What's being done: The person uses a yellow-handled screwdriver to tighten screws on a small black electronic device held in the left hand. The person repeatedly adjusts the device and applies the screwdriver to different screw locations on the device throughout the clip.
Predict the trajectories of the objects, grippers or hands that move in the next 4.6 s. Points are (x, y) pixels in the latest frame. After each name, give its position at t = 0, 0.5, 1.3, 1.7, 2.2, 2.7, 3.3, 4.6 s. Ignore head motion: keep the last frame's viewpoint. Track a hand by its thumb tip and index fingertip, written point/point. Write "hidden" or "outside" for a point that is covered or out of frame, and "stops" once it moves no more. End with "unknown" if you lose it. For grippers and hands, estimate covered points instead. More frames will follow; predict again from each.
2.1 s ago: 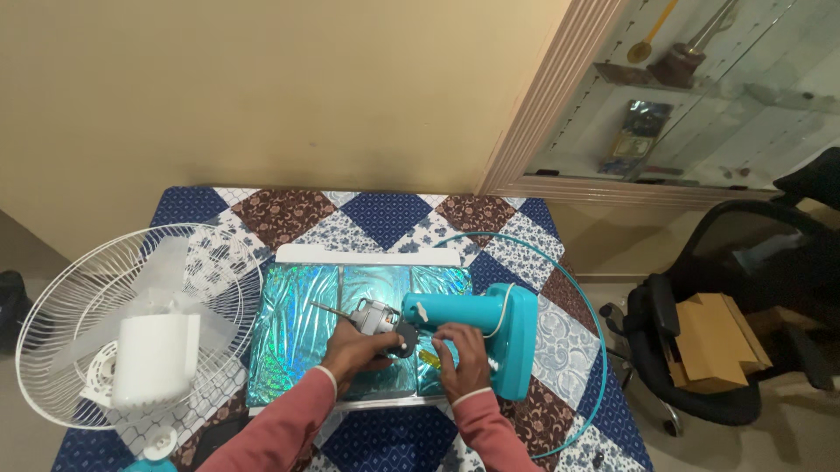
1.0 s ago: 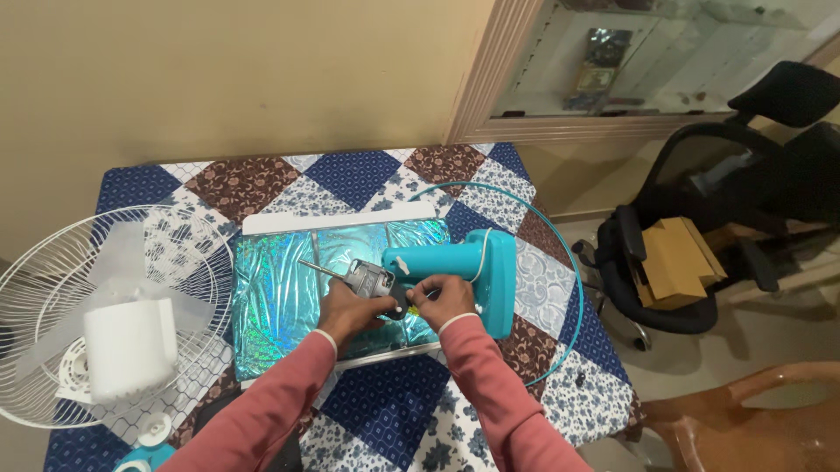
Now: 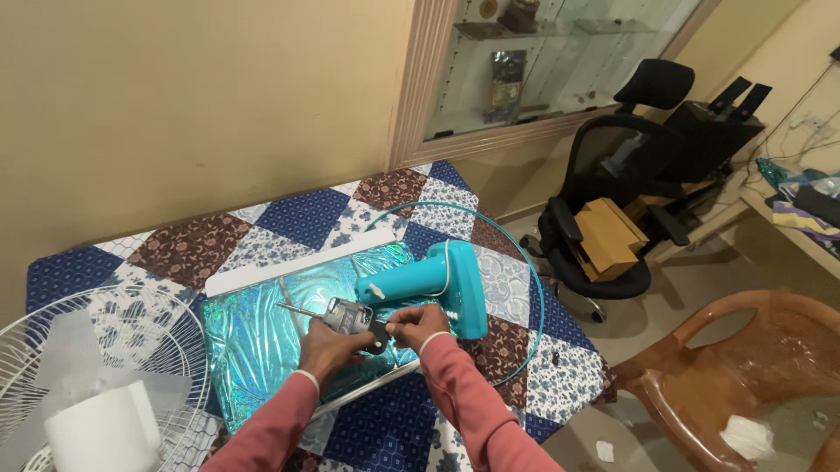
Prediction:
yellow-handled screwdriver: (405, 325) (405, 325) (405, 325) (405, 325) (405, 325) (405, 325) (405, 325) (411, 287)
left hand: (375, 335)/(348, 326) (373, 334)/(359, 331) (372, 336)/(358, 333) (369, 336)/(359, 331) (370, 335)/(358, 334) (370, 334)/(361, 333) (367, 330)/(360, 326) (370, 303)/(344, 316)
right hand: (388, 325)/(389, 322) (389, 328)/(388, 323) (390, 331)/(389, 329) (388, 332)/(387, 327) (391, 331)/(389, 327) (393, 336)/(392, 326) (436, 340)/(435, 326) (405, 294)/(412, 269)

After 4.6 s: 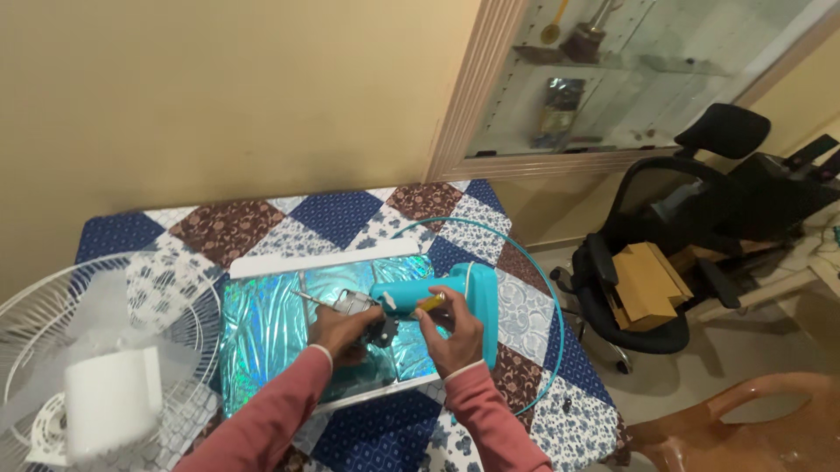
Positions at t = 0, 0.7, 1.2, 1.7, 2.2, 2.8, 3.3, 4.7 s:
yellow-handled screwdriver: (427, 305) (416, 304) (416, 303) (414, 304) (411, 302) (400, 307) (397, 308) (390, 303)
right hand: (419, 312)/(431, 288) (408, 312)/(418, 290) (406, 312)/(417, 292) (404, 311)/(416, 295) (397, 307)/(414, 292) (386, 310)/(390, 297) (386, 319)/(388, 291) (386, 301)/(380, 273)

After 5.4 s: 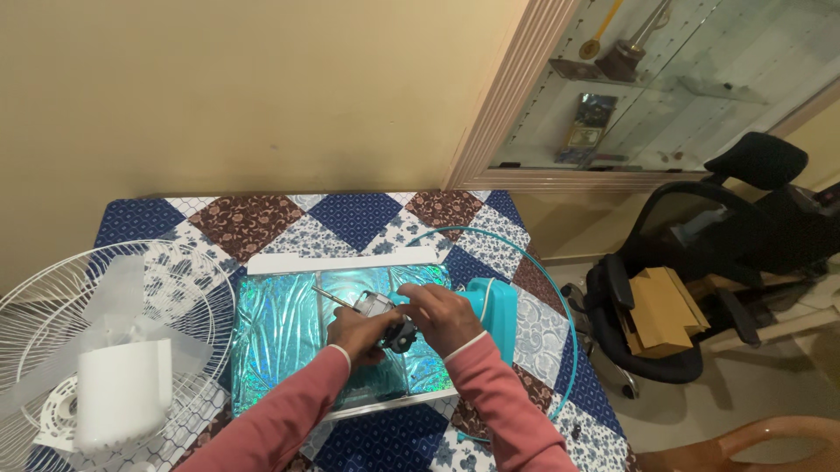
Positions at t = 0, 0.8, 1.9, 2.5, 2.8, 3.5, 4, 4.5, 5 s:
yellow-handled screwdriver: (412, 310) (412, 305) (419, 300) (431, 294) (452, 335) (447, 354) stops
right hand: (404, 307)/(402, 288) (407, 305)/(412, 285) (421, 297)/(414, 267) (444, 280)/(450, 270) (464, 323)/(465, 323) (407, 383)/(410, 370) (418, 397)/(410, 377) (423, 373)/(430, 357) (408, 351)/(410, 340)

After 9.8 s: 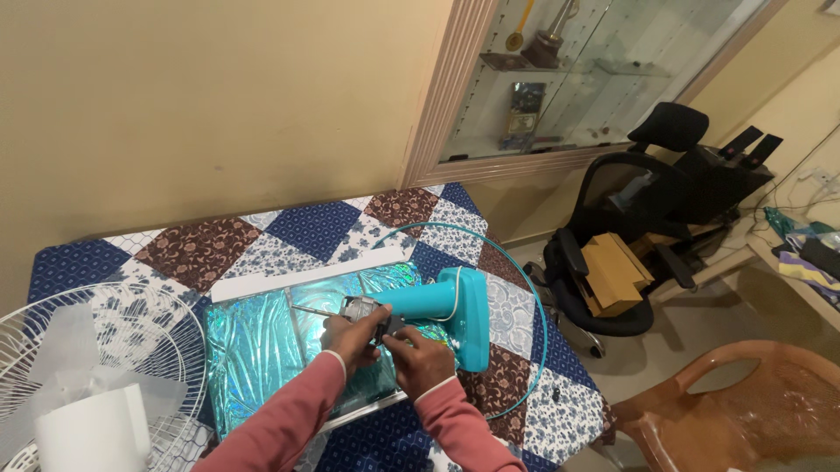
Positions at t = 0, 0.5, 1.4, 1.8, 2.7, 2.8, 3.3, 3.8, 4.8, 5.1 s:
yellow-handled screwdriver: (436, 343) (436, 343) (436, 343) (434, 332) (428, 346) (427, 345) (418, 339) (413, 329) hidden hidden
right hand: (396, 352)/(386, 340) (394, 350)/(386, 336) (432, 369)/(425, 337) (440, 356)/(435, 345) (421, 335)/(423, 330) (420, 334)/(422, 329) (415, 334)/(417, 329) (403, 327)/(405, 315) (392, 326)/(398, 307) (401, 320)/(399, 311)

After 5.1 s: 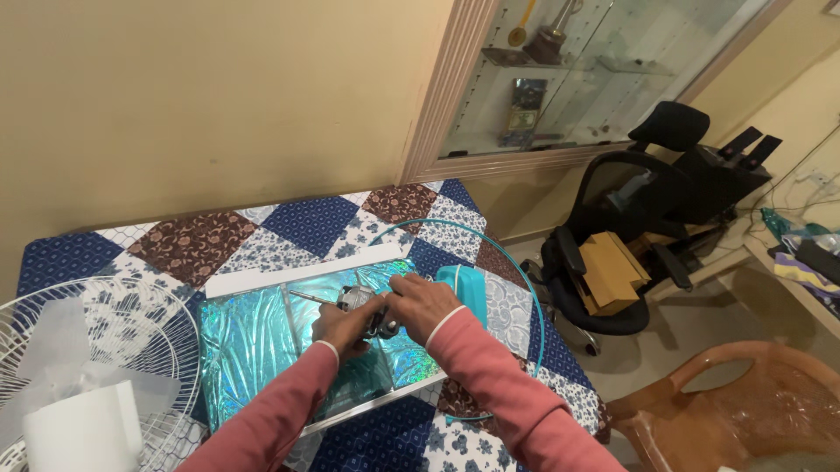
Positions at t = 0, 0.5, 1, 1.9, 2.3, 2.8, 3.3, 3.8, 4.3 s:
left hand: (386, 294)/(361, 322) (383, 293)/(365, 324) (381, 291)/(363, 320) (377, 294)/(362, 319) (381, 293)/(359, 321) (370, 289)/(351, 318) (372, 289)/(356, 317) (375, 289)/(357, 310) (381, 296)/(346, 311)
right hand: (396, 313)/(395, 305) (385, 321)/(399, 304) (396, 318)/(395, 318) (388, 315)/(383, 309) (395, 318)/(395, 321) (387, 313)/(376, 297) (398, 315)/(393, 320) (398, 318)/(396, 300) (395, 328)/(402, 325)

